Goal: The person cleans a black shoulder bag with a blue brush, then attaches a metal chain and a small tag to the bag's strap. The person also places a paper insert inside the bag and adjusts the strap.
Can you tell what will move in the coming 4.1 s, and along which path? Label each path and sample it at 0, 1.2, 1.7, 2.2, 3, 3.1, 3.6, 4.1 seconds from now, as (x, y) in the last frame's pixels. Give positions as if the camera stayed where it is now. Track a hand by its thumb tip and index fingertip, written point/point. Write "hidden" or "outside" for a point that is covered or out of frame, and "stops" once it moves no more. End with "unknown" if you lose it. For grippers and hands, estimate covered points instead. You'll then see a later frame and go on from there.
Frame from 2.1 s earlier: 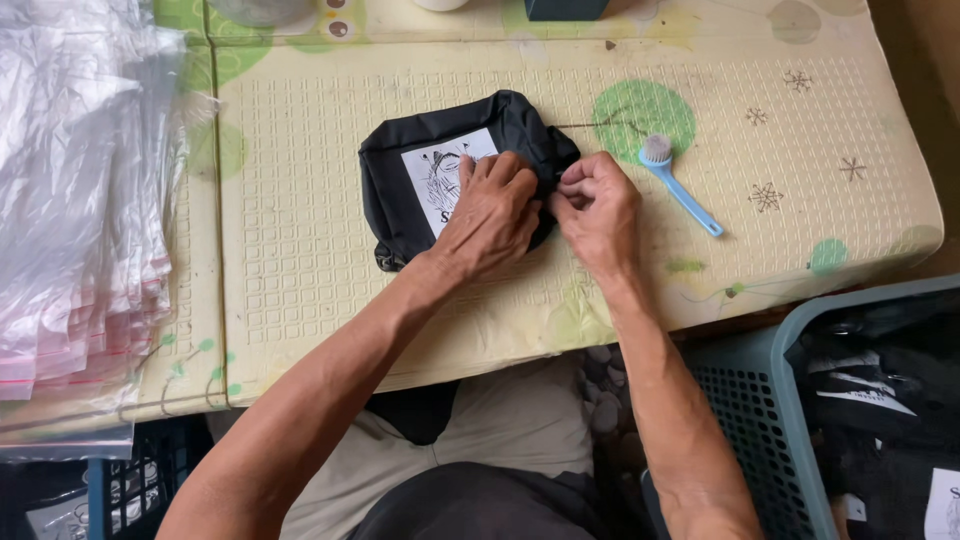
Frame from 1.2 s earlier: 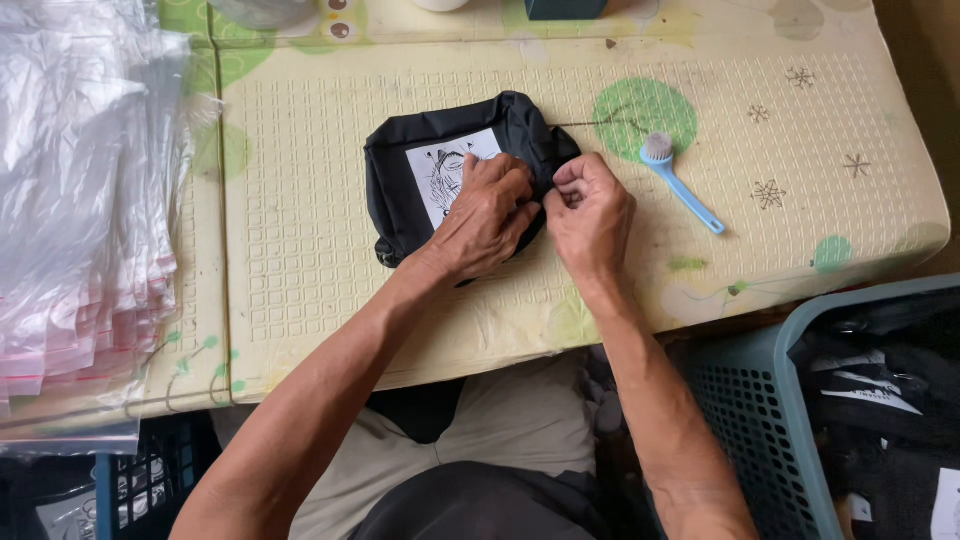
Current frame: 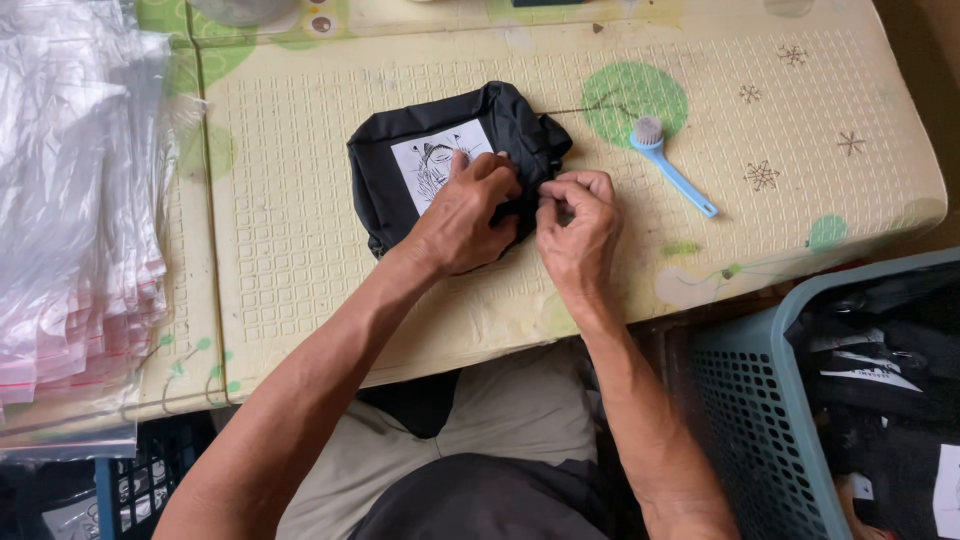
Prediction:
left hand: (513, 222)/(515, 196) (518, 217)/(527, 186) (514, 209)/(518, 199) (512, 207)/(517, 199) (515, 204)/(519, 200) (520, 209)/(525, 193) (515, 208)/(538, 185) (515, 214)/(536, 190)
right hand: (548, 197)/(542, 192) (555, 195)/(554, 183) (542, 196)/(545, 193) (545, 200)/(549, 204) (545, 204)/(548, 209) (544, 205)/(547, 207) (544, 213)/(550, 212) (551, 204)/(558, 201)

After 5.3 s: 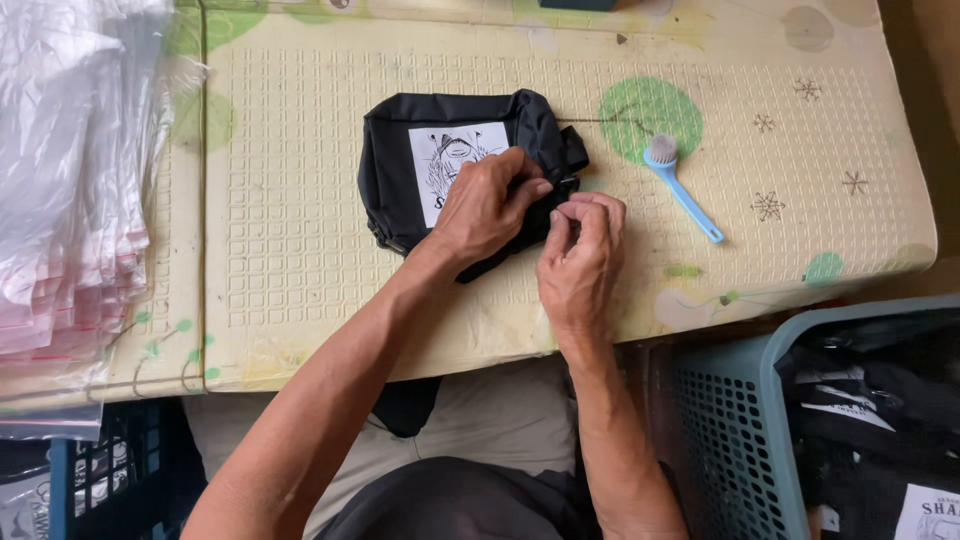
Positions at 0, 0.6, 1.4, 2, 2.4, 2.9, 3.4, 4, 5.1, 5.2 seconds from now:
black shoulder bag with white printed patch: (462, 180) (462, 181) (465, 182) (467, 182) (466, 181) (452, 181) (440, 175) (437, 173) (449, 173) (449, 173)
thin metal ball chain: hidden hidden hidden hidden hidden hidden hidden outside (446, 71) (448, 75)
left hand: (547, 183)/(541, 183) (533, 215)/(535, 184) (534, 208)/(531, 187) (537, 211)/(532, 190) (534, 222)/(541, 196) (523, 230)/(536, 196) (509, 215)/(524, 180) (508, 215)/(516, 178) (440, 46)/(448, 52) (440, 48)/(446, 56)
right hand: (558, 209)/(565, 214) (561, 213)/(568, 204) (557, 208)/(558, 202) (553, 210)/(559, 206) (563, 208)/(570, 205) (561, 35)/(554, 28) outside outside (444, 28)/(463, 14) (440, 25)/(461, 15)

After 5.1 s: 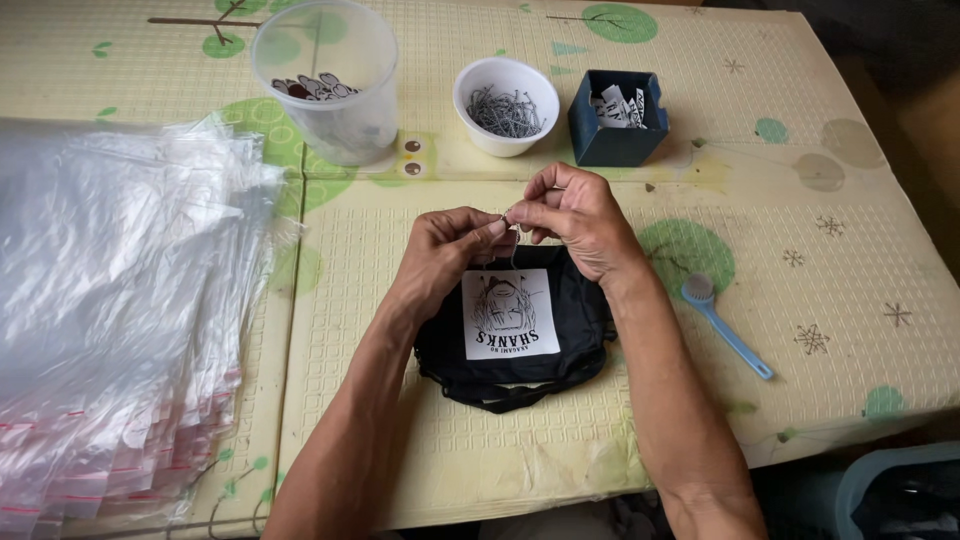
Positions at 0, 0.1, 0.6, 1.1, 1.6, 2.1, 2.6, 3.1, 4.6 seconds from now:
thin metal ball chain: (510, 240) (512, 243) (507, 236) (486, 240) (493, 242) (515, 249) (491, 231) (483, 219) (574, 252)
left hand: (507, 224)/(512, 225) (507, 225)/(510, 228) (515, 222)/(520, 226) (505, 220)/(505, 231) (507, 224)/(503, 235) (491, 213)/(476, 186) (476, 203)/(461, 187) (484, 204)/(467, 195) (550, 267)/(532, 236)
right hand: (510, 209)/(524, 196) (507, 206)/(523, 196) (503, 193)/(522, 195) (497, 200)/(492, 209) (506, 192)/(501, 205) (498, 208)/(506, 200) (499, 195)/(483, 209) (482, 212)/(480, 205) (576, 246)/(577, 255)

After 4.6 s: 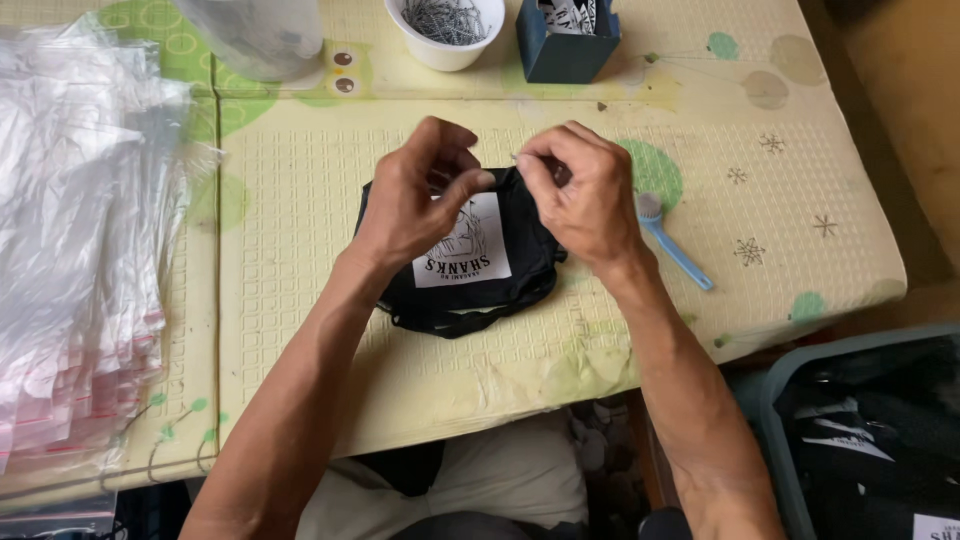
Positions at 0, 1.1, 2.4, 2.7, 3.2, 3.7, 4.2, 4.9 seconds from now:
thin metal ball chain: (518, 159) (550, 283) (538, 286) (539, 283) (540, 279) (542, 280) (545, 276) (527, 264)
left hand: (494, 179)/(473, 145) (529, 297)/(531, 272) (522, 285)/(532, 277) (528, 282)/(534, 276) (531, 279)/(523, 281) (534, 274)/(524, 275) (526, 268)/(520, 268) (516, 258)/(510, 267)
right hand: (520, 153)/(521, 162) (557, 279)/(553, 282) (545, 284)/(543, 289) (545, 282)/(543, 287) (542, 281)/(542, 277) (547, 285)/(548, 282) (558, 278)/(551, 270) (532, 273)/(527, 271)

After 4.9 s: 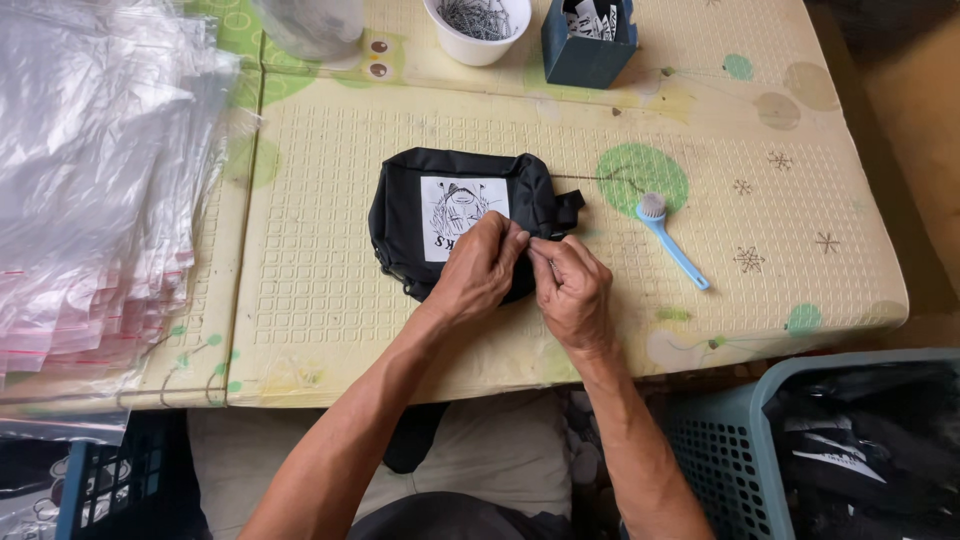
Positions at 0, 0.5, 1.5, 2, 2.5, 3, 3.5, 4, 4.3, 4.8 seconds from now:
thin metal ball chain: (530, 240) (532, 244) (551, 274) (531, 250) (535, 255) (535, 255) (539, 253) (522, 239) (522, 238) (528, 243)
left hand: (520, 233)/(514, 244) (523, 238)/(507, 220) (523, 238)/(508, 227) (521, 239)/(508, 226) (521, 240)/(508, 229) (522, 239)/(508, 230) (520, 237)/(506, 229) (515, 230)/(501, 222) stops
right hand: (533, 248)/(529, 244) (534, 244)/(532, 248) (623, 257)/(617, 249) (526, 250)/(534, 241) (534, 271)/(548, 248) (548, 268)/(542, 250) (565, 270)/(554, 253) (524, 240)/(523, 239) (527, 242)/(524, 243) (528, 245)/(527, 246)

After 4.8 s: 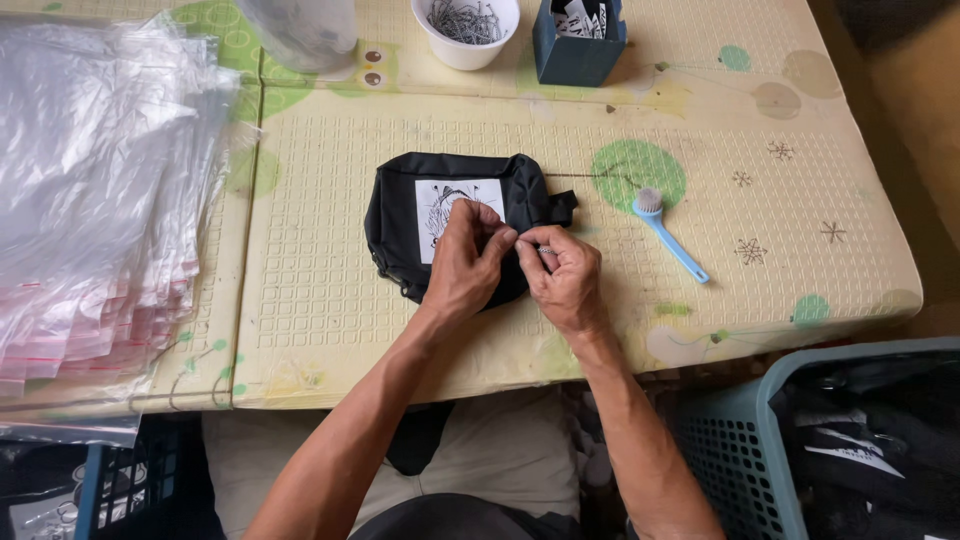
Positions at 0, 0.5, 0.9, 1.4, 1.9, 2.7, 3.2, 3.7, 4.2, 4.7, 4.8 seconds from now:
small cartoon figure tag: hidden hidden hidden hidden hidden (376, 66) (475, 221) (480, 227) (486, 239) stops
left hand: (510, 232)/(495, 223) (509, 233)/(500, 229) (449, 129)/(432, 116) outside outside (364, 13)/outside (486, 219)/(470, 189) (485, 231)/(481, 216) (487, 241)/(491, 237) stops

